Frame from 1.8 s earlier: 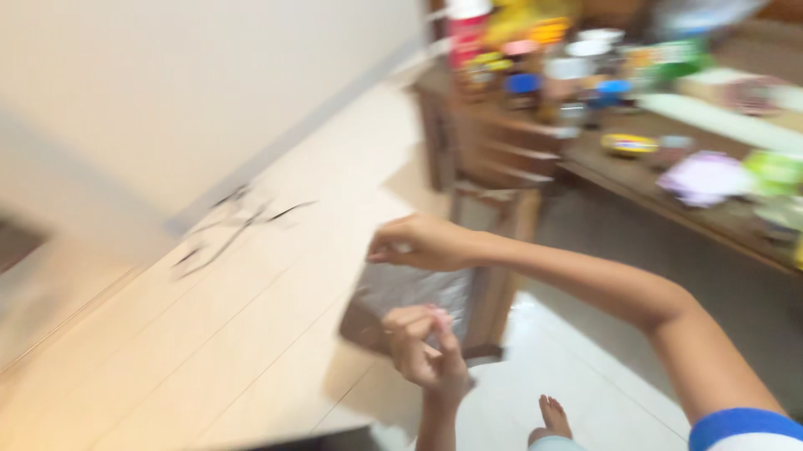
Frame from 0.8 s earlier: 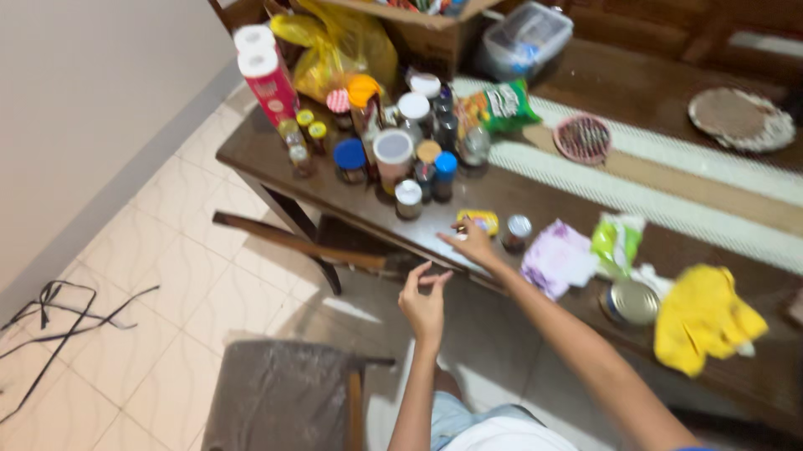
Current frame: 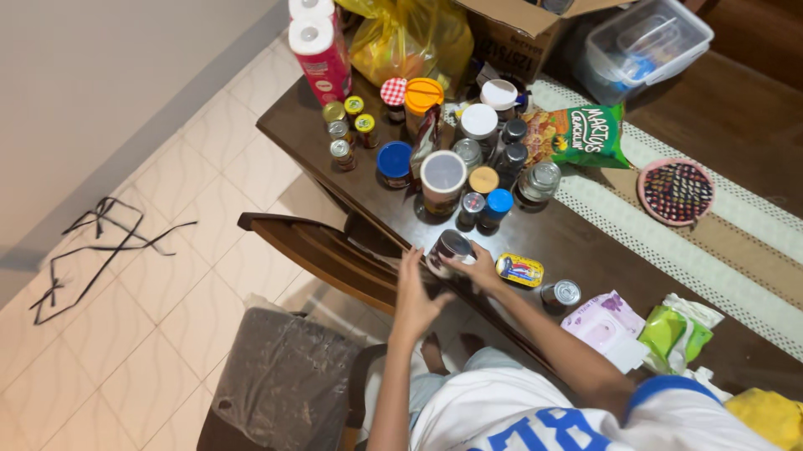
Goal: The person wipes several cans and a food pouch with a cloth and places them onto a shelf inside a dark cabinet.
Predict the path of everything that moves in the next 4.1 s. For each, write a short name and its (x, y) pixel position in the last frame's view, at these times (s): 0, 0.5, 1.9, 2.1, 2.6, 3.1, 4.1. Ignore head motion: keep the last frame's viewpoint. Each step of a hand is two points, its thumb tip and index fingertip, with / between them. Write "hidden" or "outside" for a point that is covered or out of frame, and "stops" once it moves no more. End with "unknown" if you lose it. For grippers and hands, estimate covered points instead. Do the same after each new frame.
dark brown chocolate can: (449, 252) (449, 267) (414, 305) (373, 369) outside outside hidden
crumpled white wipe: (465, 259) (471, 268) (434, 243) (417, 302) hidden hidden hidden
left hand: (451, 295)/(419, 250) (473, 280)/(451, 252) (435, 290)/(381, 290) (397, 331)/(339, 347) outside outside outside
right hand: (446, 260)/(451, 243) (472, 250)/(451, 252) (438, 234)/(433, 232) (402, 284)/(389, 284) outside outside unknown

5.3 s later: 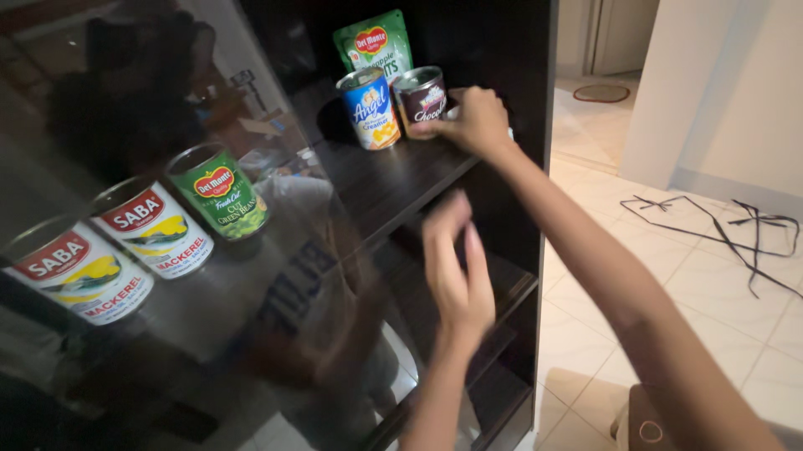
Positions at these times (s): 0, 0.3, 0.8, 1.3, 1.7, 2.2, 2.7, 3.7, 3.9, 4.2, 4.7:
dark brown chocolate can: (422, 103) (426, 100) (429, 100) (442, 110) (513, 133) hidden hidden hidden hidden hidden hidden
crumpled white wipe: (508, 133) (507, 142) (510, 139) (521, 151) (766, 341) outside hidden hidden hidden hidden hidden
left hand: (470, 234)/(460, 205) (427, 125)/(410, 81) (420, 131)/(405, 90) (431, 131)/(419, 96) (723, 416)/(730, 365) unknown
right hand: (417, 135)/(447, 105) (425, 132)/(450, 108) (419, 141)/(456, 114) (433, 142)/(464, 111) (728, 306)/(720, 300) unknown

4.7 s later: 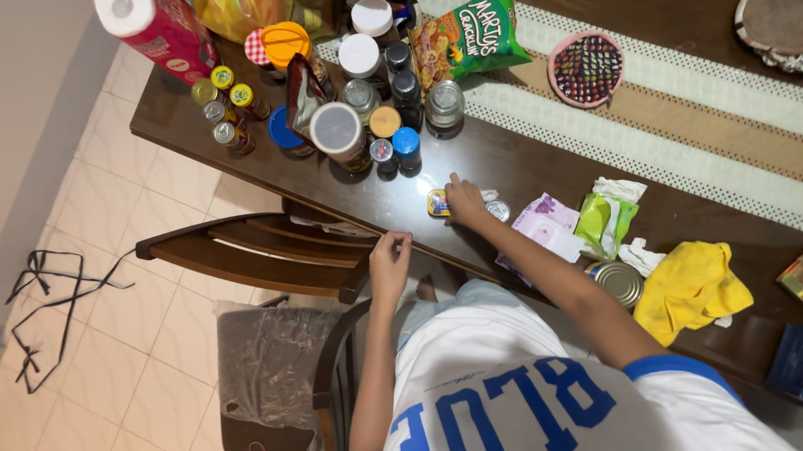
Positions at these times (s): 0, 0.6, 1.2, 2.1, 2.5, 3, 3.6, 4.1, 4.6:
wide blue and yellow CDO can: (616, 283) (616, 283) (616, 283) (615, 284) (628, 291) (505, 250) (414, 254) (393, 263) (385, 261)
small silver-topped can: (497, 212) (497, 212) (497, 221) (481, 227) (481, 234) stops
crumpled white wipe: (488, 195) hidden hidden hidden hidden (534, 285) (489, 280) (437, 275) (448, 229)
left hand: (408, 239)/(407, 238) (423, 238)/(422, 237) (491, 250)/(482, 202) (496, 241)/(480, 212) (493, 267)/(469, 232) (529, 279)/(486, 222) (375, 248)/(414, 225) (348, 246)/(400, 233) (340, 260)/(378, 228)
right hand: (447, 224)/(450, 194) (467, 177)/(480, 165) (484, 232)/(497, 212) (583, 295)/(646, 280) (602, 289)/(653, 294) (522, 233)/(504, 248) (451, 236)/(432, 206) (407, 305)/(400, 242) (441, 239)/(450, 213)

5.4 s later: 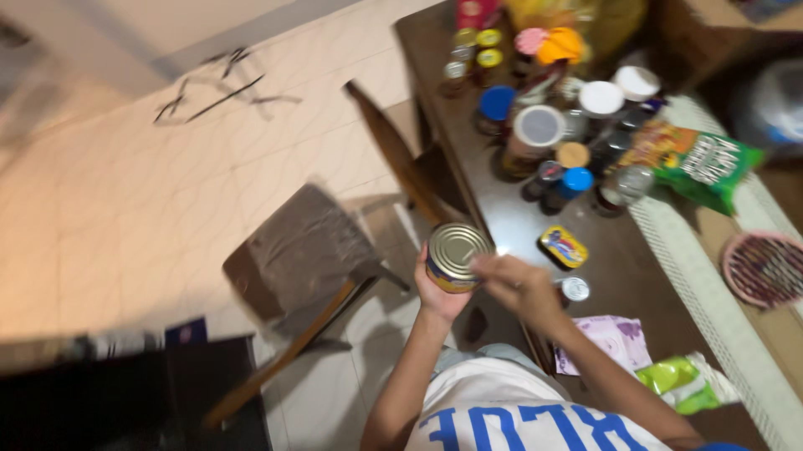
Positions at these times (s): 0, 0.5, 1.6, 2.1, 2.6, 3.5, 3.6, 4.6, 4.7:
wide blue and yellow CDO can: (457, 257) (322, 365) outside outside outside outside outside outside outside
left hand: (425, 247)/(461, 235) (295, 366)/(315, 333) outside outside outside outside outside outside outside
right hand: (490, 281)/(476, 263) (352, 379)/(331, 380) outside outside outside outside outside outside outside

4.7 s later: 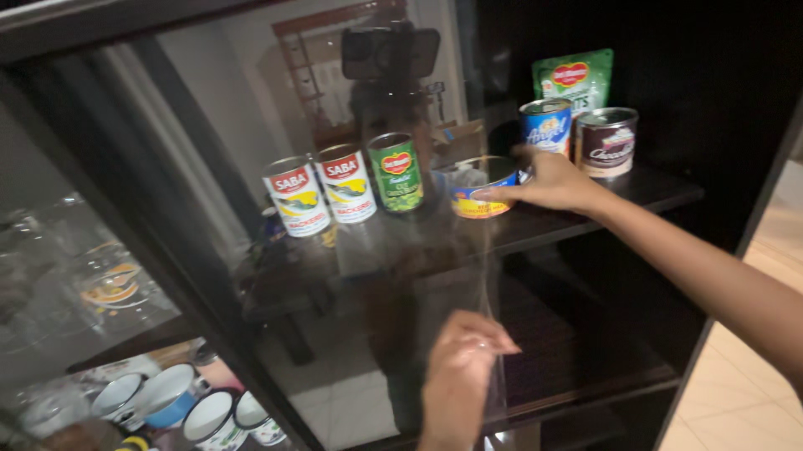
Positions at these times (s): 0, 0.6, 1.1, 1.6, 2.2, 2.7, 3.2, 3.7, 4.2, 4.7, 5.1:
wide blue and yellow CDO can: (483, 187) (398, 216) (380, 219) (380, 219) (380, 219) (380, 219) (405, 230) (354, 225) (351, 227) (359, 229) (350, 229)
crumpled white wipe: hidden (443, 197) (538, 169) hidden hidden (619, 355) (507, 272) (442, 238) stops
sliding glass cabinet door: (345, 225) (345, 225) (345, 225) (366, 213) (550, 204) (605, 209) (600, 229) stops
left hand: (475, 346)/(491, 330) (298, 338)/(277, 311) (281, 342)/(249, 317) (340, 361)/(299, 350) (461, 357)/(431, 326) (524, 362)/(493, 319) (397, 232)/(358, 206) (347, 231)/(333, 214) (345, 231)/(314, 214) (343, 224)/(327, 218) (355, 232)/(306, 217)
right hand: (488, 197)/(521, 150) (412, 225)/(425, 189) (547, 126)/(536, 126) (496, 306)/(488, 325) (660, 286)/(649, 295) (600, 328)/(616, 319) (407, 245)/(453, 203) (356, 246)/(382, 217) (355, 262)/(382, 185) (355, 259)/(382, 210) (359, 259)/(375, 202)

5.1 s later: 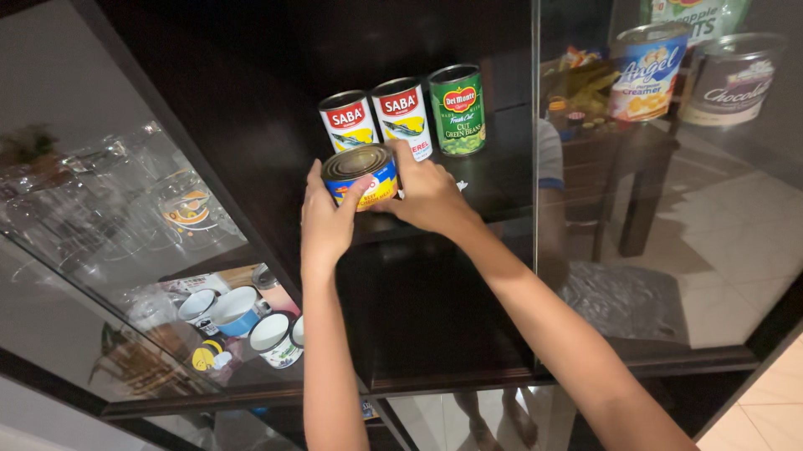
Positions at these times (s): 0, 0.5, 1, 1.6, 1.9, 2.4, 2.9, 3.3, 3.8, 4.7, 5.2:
wide blue and yellow CDO can: (360, 177) (355, 177) (351, 177) (392, 236) (392, 236) hidden hidden hidden hidden hidden hidden
crumpled white wipe: (460, 185) (463, 188) (454, 187) (611, 432) outside hidden hidden hidden hidden hidden hidden
left hand: (366, 180)/(315, 164) (368, 180)/(308, 169) (373, 177)/(311, 175) outside/(515, 445) outside unknown
right hand: (371, 209)/(389, 146) (383, 209)/(384, 170) (369, 214)/(378, 163) (565, 430)/(571, 432) outside unknown

